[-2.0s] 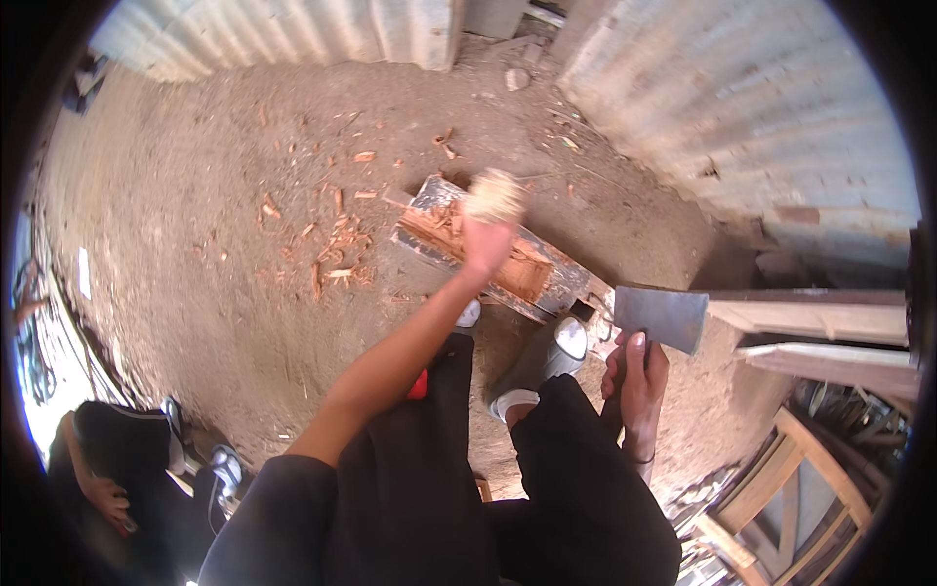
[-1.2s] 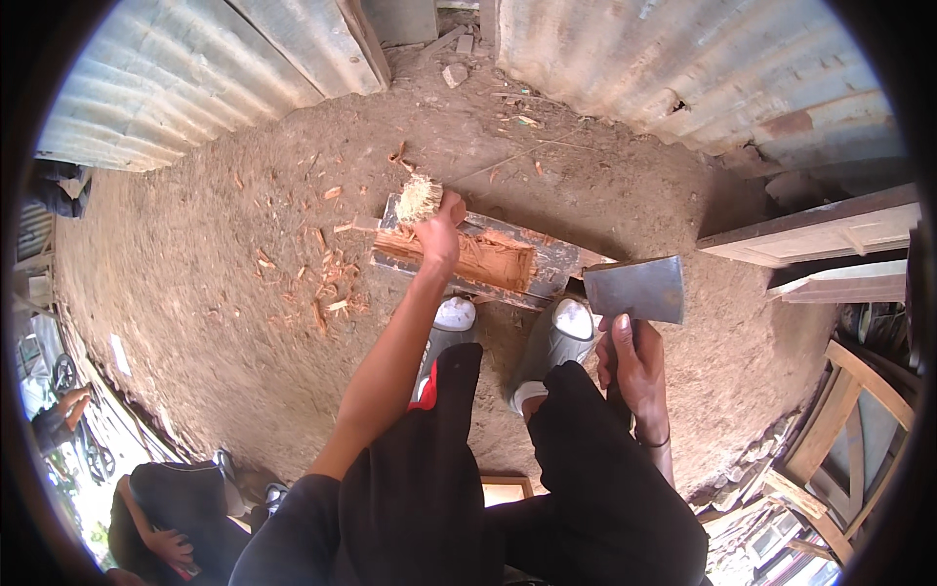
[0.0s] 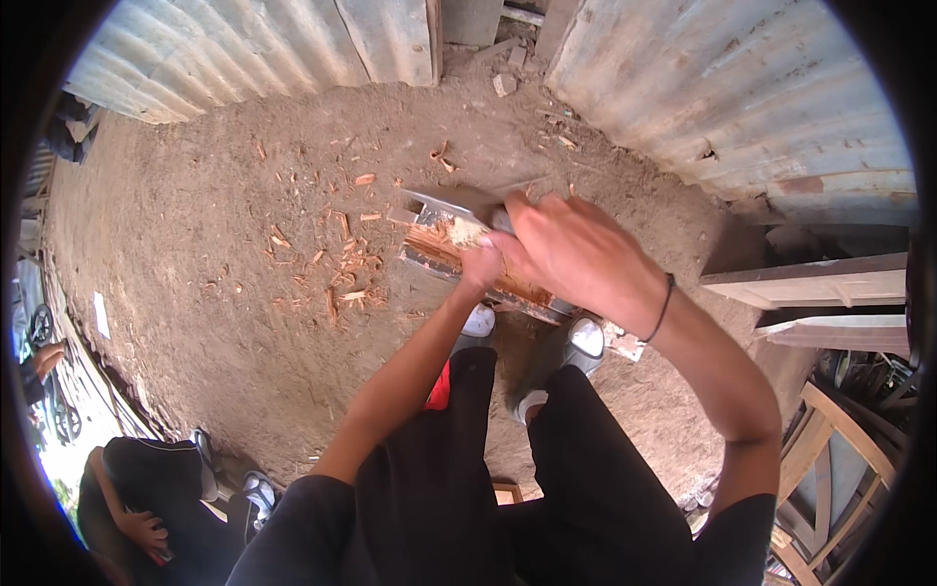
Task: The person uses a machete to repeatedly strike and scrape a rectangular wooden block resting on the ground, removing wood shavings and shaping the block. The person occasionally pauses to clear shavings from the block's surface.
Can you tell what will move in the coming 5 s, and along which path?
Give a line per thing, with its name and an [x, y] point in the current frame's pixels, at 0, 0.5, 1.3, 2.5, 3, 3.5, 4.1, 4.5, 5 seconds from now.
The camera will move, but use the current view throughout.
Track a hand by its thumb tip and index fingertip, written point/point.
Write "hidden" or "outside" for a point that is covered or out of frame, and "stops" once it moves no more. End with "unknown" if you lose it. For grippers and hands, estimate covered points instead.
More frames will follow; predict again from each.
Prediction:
steel hatchet with dark handle: [476, 211] [440, 195] [487, 219] [629, 247] [518, 235] [610, 236] [592, 220] [525, 210] [560, 228]
chisel with frayed wooden handle: [467, 233] [462, 241] [466, 241] [484, 221] [486, 246] [447, 213] [474, 207] [489, 231] [480, 218]
left hand: [505, 231]/[499, 215] [502, 237]/[503, 226] [507, 243]/[508, 234] [513, 244]/[513, 228] [528, 245]/[524, 228] [489, 212]/[483, 225] [502, 221]/[511, 217] [527, 228]/[528, 217] [504, 227]/[508, 222]
right hand: [494, 233]/[526, 222] [475, 233]/[511, 216] [510, 252]/[540, 234] [597, 276]/[600, 264] [531, 258]/[556, 238] [595, 273]/[618, 287] [582, 261]/[606, 272] [539, 244]/[565, 244] [558, 268]/[583, 271]

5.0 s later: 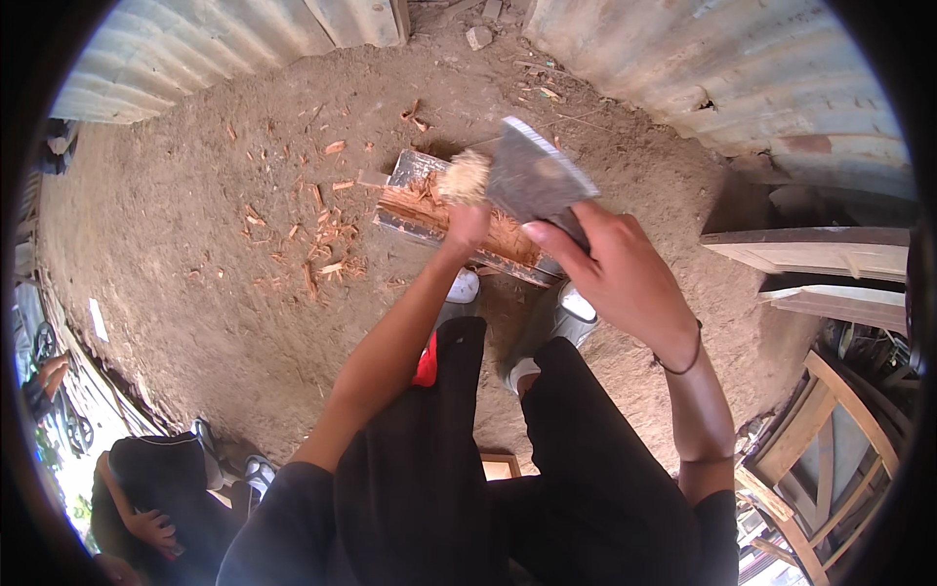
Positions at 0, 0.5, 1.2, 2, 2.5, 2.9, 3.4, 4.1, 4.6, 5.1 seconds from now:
steel hatchet with dark handle: [542, 183] [591, 197] [520, 193] [628, 197] [609, 206] [573, 179] [579, 210] [631, 184] [627, 220] [629, 209]
chisel with frayed wooden handle: [466, 179] [462, 171] [482, 200] [458, 179] [491, 182] [500, 193] [499, 198] [499, 198] [497, 178] [502, 186]
left hand: [491, 188]/[496, 183] [497, 177]/[494, 185] [522, 204]/[525, 193] [495, 185]/[497, 177] [524, 191]/[519, 185] [536, 199]/[540, 189] [538, 205]/[541, 194] [507, 214]/[511, 193] [523, 186]/[529, 176] [533, 200]/[527, 189]
right hand: [539, 228]/[571, 232] [578, 235]/[607, 254] [531, 231]/[558, 206] [608, 237]/[613, 259] [593, 252]/[610, 262] [564, 227]/[588, 201] [556, 239]/[581, 217] [592, 238]/[603, 253] [606, 260]/[620, 286] [609, 253]/[622, 268]

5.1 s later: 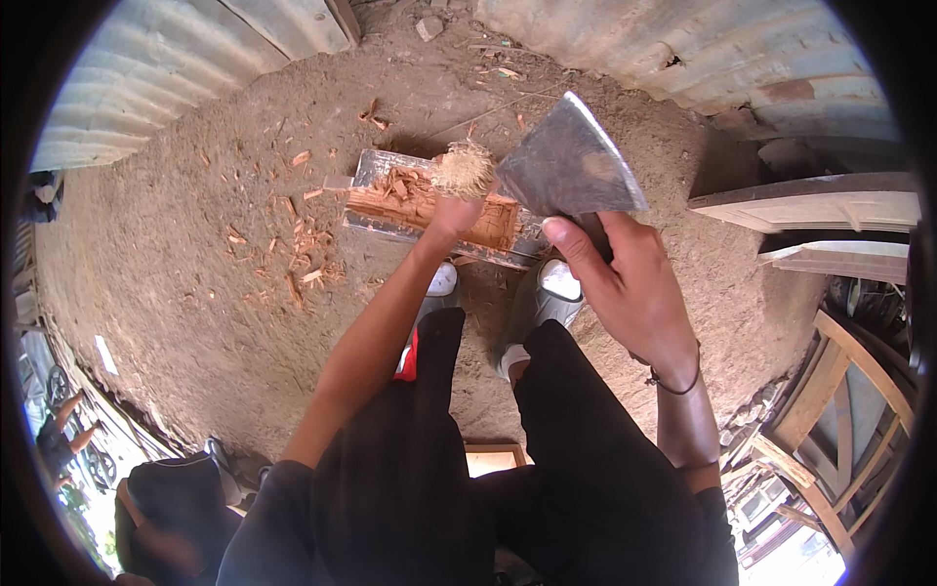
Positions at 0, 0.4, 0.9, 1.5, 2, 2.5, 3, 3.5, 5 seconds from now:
steel hatchet with dark handle: [574, 176] [512, 133] [529, 149] [526, 134] [551, 175] [604, 190] [575, 182] [528, 160] [611, 192]
chisel with frayed wooden handle: [463, 173] [453, 156] [467, 168] [471, 168] [504, 210] [475, 164] [483, 172] [477, 164] [486, 163]
left hand: [497, 183]/[489, 173] [501, 175]/[505, 155] [508, 178]/[510, 152] [507, 177]/[512, 159] [530, 214]/[528, 177] [500, 174]/[500, 167] [510, 186]/[513, 177] [519, 182]/[519, 158] [512, 173]/[513, 166]
right hand: [554, 226]/[579, 241] [510, 188]/[542, 187] [498, 193]/[525, 177] [520, 191]/[552, 181] [537, 229]/[562, 224] [583, 232]/[604, 263] [551, 232]/[569, 218] [527, 202]/[551, 196] [590, 234]/[603, 268]

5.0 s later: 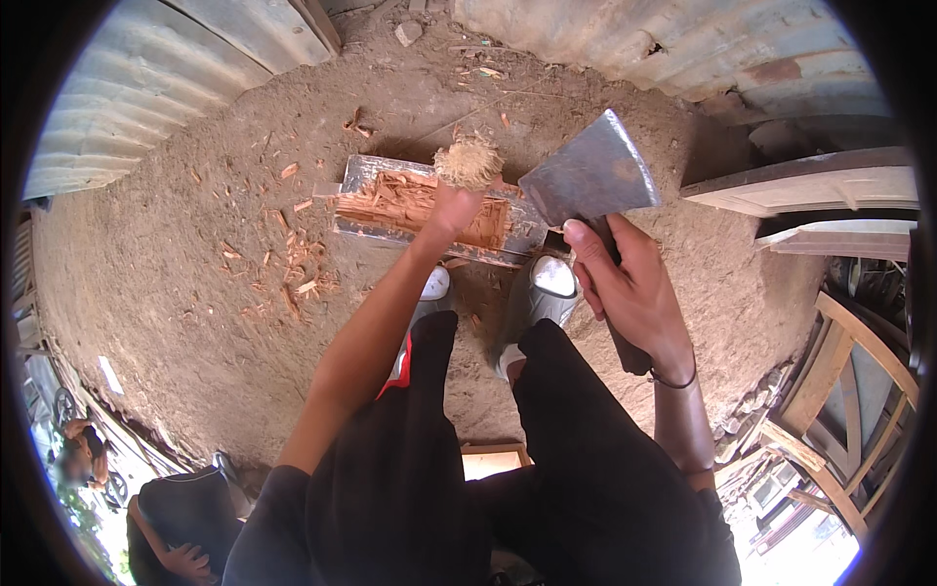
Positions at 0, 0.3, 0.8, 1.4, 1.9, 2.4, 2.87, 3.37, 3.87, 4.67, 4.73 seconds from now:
steel hatchet with dark handle: [591, 185] [586, 188] [550, 202] [611, 193] [599, 207] [572, 237] [640, 256] [636, 261] [631, 260] [643, 291] [644, 312]
chisel with frayed wooden handle: [468, 164] [481, 169] [490, 186] [463, 169] [504, 183] [531, 193] [527, 294] [544, 260] [551, 225] [552, 251] [546, 257]
left hand: [495, 172]/[495, 166] [497, 177]/[503, 165] [509, 204]/[495, 171] [486, 178]/[493, 170] [521, 199]/[519, 173] [528, 216]/[516, 193] [534, 310]/[544, 301] [557, 274]/[552, 257] [548, 240]/[552, 207] [560, 257]/[563, 232] [553, 261]/[556, 240]
right hand: [571, 229]/[589, 263] [563, 238]/[588, 267] [539, 242]/[559, 220] [587, 231]/[595, 269] [574, 251]/[578, 255] [558, 261]/[573, 239] [634, 265]/[612, 284] [632, 268]/[608, 287] [632, 269]/[602, 287] [604, 313]/[602, 299] [591, 326]/[596, 311]

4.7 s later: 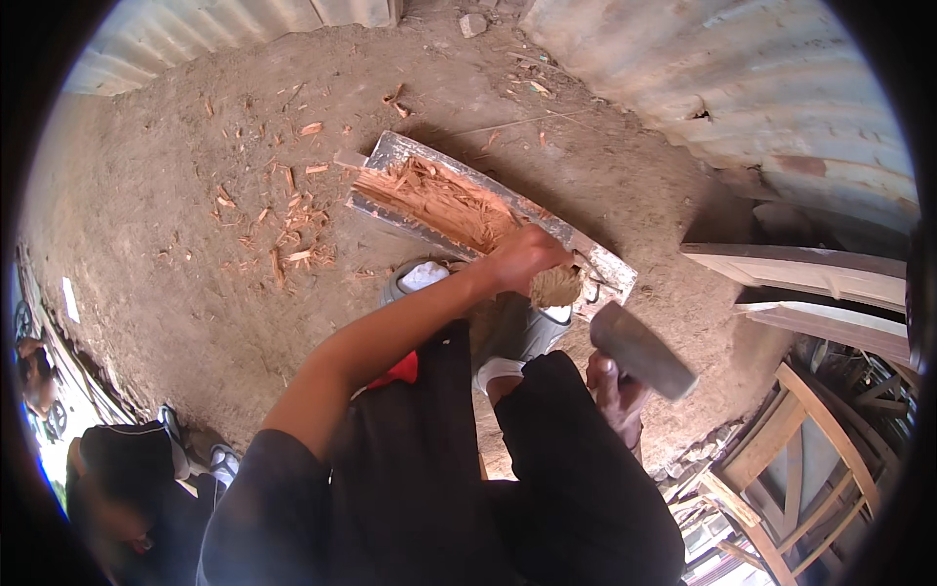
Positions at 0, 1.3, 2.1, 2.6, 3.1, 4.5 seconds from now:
steel hatchet with dark handle: [640, 355] [547, 352] [561, 369] [554, 390] [573, 338] [588, 328]
chisel with frayed wooden handle: [552, 283] [447, 227] [522, 292] [525, 291] [549, 282] [562, 273]
left hand: [558, 288]/[566, 269] [487, 222]/[478, 207] [523, 299]/[542, 292] [523, 300]/[545, 285] [535, 293]/[563, 277] [557, 283]/[561, 267]
right hand: [590, 358]/[593, 344] [537, 375]/[539, 361] [551, 379]/[556, 366] [566, 368]/[568, 356] [562, 352]/[574, 343] [570, 331]/[579, 326]

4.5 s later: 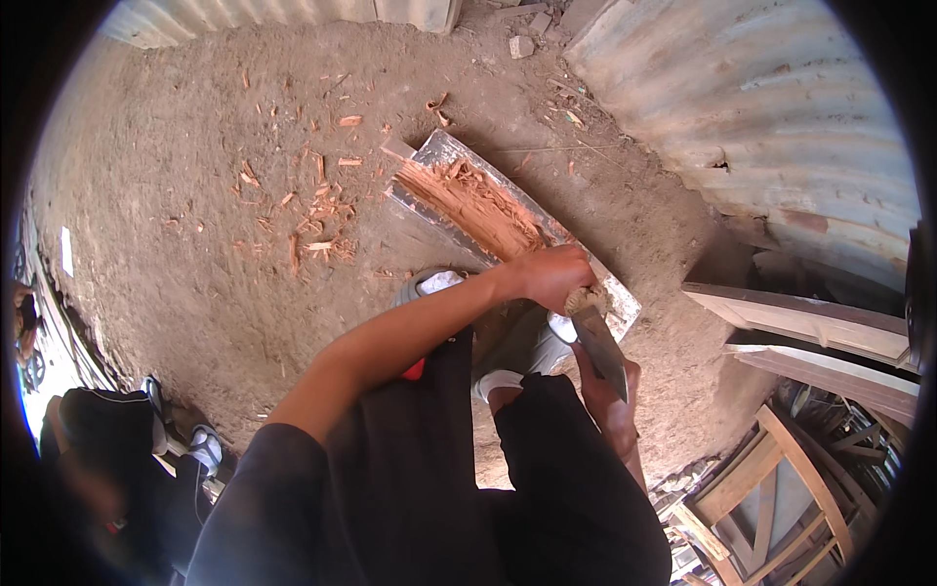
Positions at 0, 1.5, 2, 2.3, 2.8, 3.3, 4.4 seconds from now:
steel hatchet with dark handle: [602, 353] [700, 429] [725, 416] [642, 344] [646, 343] [647, 341] [705, 367]
chisel with frayed wooden handle: [581, 299] [599, 296] [602, 294] [601, 294] [601, 293] [604, 291] [592, 279]
left hand: [576, 307]/[581, 293] [583, 305]/[592, 283] [582, 306]/[597, 280] [581, 302]/[599, 282] [580, 298]/[597, 281] [583, 300]/[595, 285] [590, 284]/[591, 264]
right hand: [585, 354]/[593, 350] [667, 403]/[647, 383] [694, 406]/[679, 374] [615, 340]/[622, 330] [621, 342]/[624, 342] [622, 335]/[625, 328] [674, 353]/[657, 350]

